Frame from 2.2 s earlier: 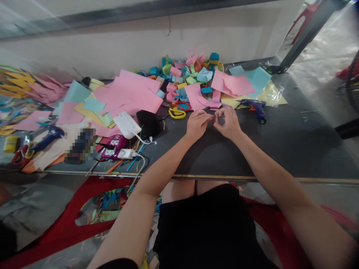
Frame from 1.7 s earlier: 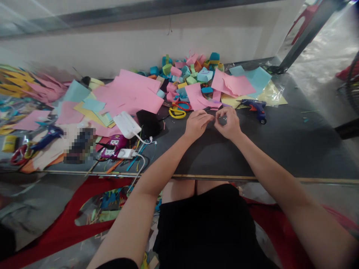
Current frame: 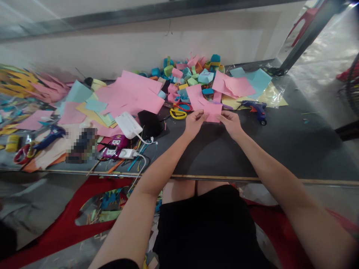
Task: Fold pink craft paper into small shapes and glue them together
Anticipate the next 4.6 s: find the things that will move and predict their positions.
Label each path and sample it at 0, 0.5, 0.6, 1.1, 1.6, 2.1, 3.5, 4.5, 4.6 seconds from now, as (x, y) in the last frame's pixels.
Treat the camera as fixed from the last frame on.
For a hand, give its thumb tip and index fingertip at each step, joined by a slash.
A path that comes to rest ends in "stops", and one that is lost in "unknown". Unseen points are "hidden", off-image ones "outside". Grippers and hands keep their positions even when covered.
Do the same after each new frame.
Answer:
creased pink paper sheet: (212, 113) (212, 112) (212, 112) (212, 112) (211, 113) (211, 113) (205, 109) (208, 110) (208, 110)
left hand: (209, 112)/(207, 114) (208, 111)/(205, 114) (207, 111)/(205, 113) (206, 112)/(203, 106) (211, 120)/(210, 105) (215, 121)/(209, 106) (200, 105)/(198, 116) (201, 110)/(201, 111) (201, 109)/(201, 111)

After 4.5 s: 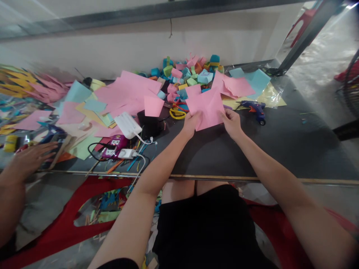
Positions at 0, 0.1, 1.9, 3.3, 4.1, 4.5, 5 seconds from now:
creased pink paper sheet: (208, 110) (207, 110) (208, 114) (211, 118) (212, 119) (209, 113) (212, 116)
left hand: (201, 110)/(201, 111) (200, 109)/(200, 111) (205, 115)/(201, 115) (207, 117)/(205, 116) (206, 115)/(205, 113) (203, 108)/(203, 104) (204, 115)/(205, 115)
right hand: (217, 110)/(222, 118) (217, 110)/(221, 119) (217, 114)/(215, 109) (214, 121)/(215, 119) (224, 116)/(220, 120) (221, 116)/(213, 121) (220, 116)/(215, 122)

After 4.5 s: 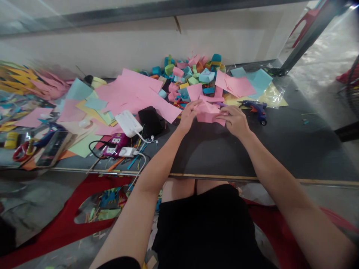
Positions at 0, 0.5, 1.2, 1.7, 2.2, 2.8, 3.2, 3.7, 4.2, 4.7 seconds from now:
creased pink paper sheet: (210, 112) (213, 115) (212, 124) (213, 116) (210, 113) (214, 122) (214, 118) (213, 120) (213, 124) (213, 124)
left hand: (204, 108)/(204, 103) (205, 114)/(206, 114) (204, 111)/(203, 115) (201, 107)/(208, 104) (207, 117)/(204, 117) (205, 112)/(206, 118) (209, 116)/(206, 115) (210, 127)/(212, 129) (210, 124)/(211, 122) (209, 128)/(210, 125)
right hand: (222, 115)/(214, 120) (221, 115)/(216, 122) (215, 117)/(216, 120) (219, 109)/(218, 116) (212, 119)/(214, 107) (226, 109)/(219, 119) (219, 115)/(219, 115) (216, 127)/(212, 129) (217, 125)/(214, 125) (219, 125)/(215, 125)

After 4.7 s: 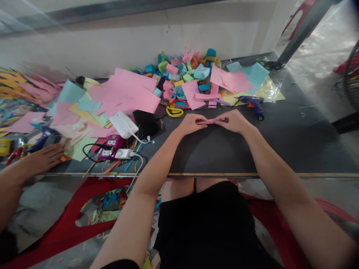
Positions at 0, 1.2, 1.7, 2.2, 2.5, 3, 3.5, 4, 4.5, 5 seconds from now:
left hand: (206, 126)/(207, 123) (205, 125)/(204, 126) (206, 110)/(202, 112) (212, 112)/(209, 114) (213, 112)/(211, 114) (213, 114)/(212, 119) (213, 113)/(207, 123) (209, 112)/(210, 110) (206, 117)/(205, 118) (210, 131)/(209, 129)
right hand: (216, 122)/(212, 122) (210, 120)/(211, 125) (206, 118)/(211, 121) (210, 110)/(209, 112) (210, 110)/(209, 113) (211, 110)/(212, 114) (211, 108)/(211, 111) (205, 112)/(206, 116) (212, 121)/(208, 101) (215, 126)/(212, 130)

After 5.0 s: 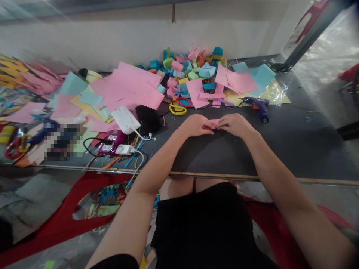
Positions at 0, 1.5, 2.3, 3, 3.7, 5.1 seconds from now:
creased pink paper sheet: (214, 123) (218, 122) (214, 124) (205, 122) (211, 117) (218, 105)
left hand: (213, 131)/(211, 129) (206, 124)/(212, 122) (209, 135)/(207, 122) (198, 128)/(201, 122) (219, 109)/(221, 113) (221, 117)/(216, 122)
right hand: (218, 126)/(215, 130) (219, 119)/(220, 115) (216, 138)/(215, 125) (214, 124)/(210, 121) (208, 122)/(209, 125) (217, 110)/(220, 117)

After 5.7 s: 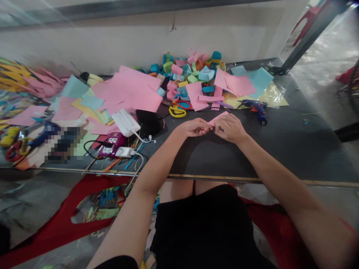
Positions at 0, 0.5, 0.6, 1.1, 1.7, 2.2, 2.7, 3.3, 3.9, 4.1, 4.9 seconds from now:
creased pink paper sheet: (217, 119) (213, 120) (213, 119) (220, 114) (217, 110) (217, 118) (217, 116) (218, 119) (217, 115) (216, 113) (213, 120)
left hand: (216, 127)/(209, 130) (207, 126)/(201, 129) (205, 126)/(199, 128) (221, 123)/(218, 126) (213, 120)/(217, 118) (214, 120)/(216, 122) (212, 117)/(212, 118) (215, 120)/(216, 121) (209, 112)/(209, 114) (205, 109)/(205, 110) (210, 114)/(210, 117)
right hand: (215, 126)/(215, 130) (224, 120)/(224, 125) (228, 117)/(228, 123) (222, 110)/(222, 118) (218, 118)/(218, 113) (219, 121)/(219, 120) (222, 120)/(222, 116) (220, 121)/(221, 119) (228, 116)/(228, 116) (230, 115)/(230, 115) (215, 117)/(216, 117)

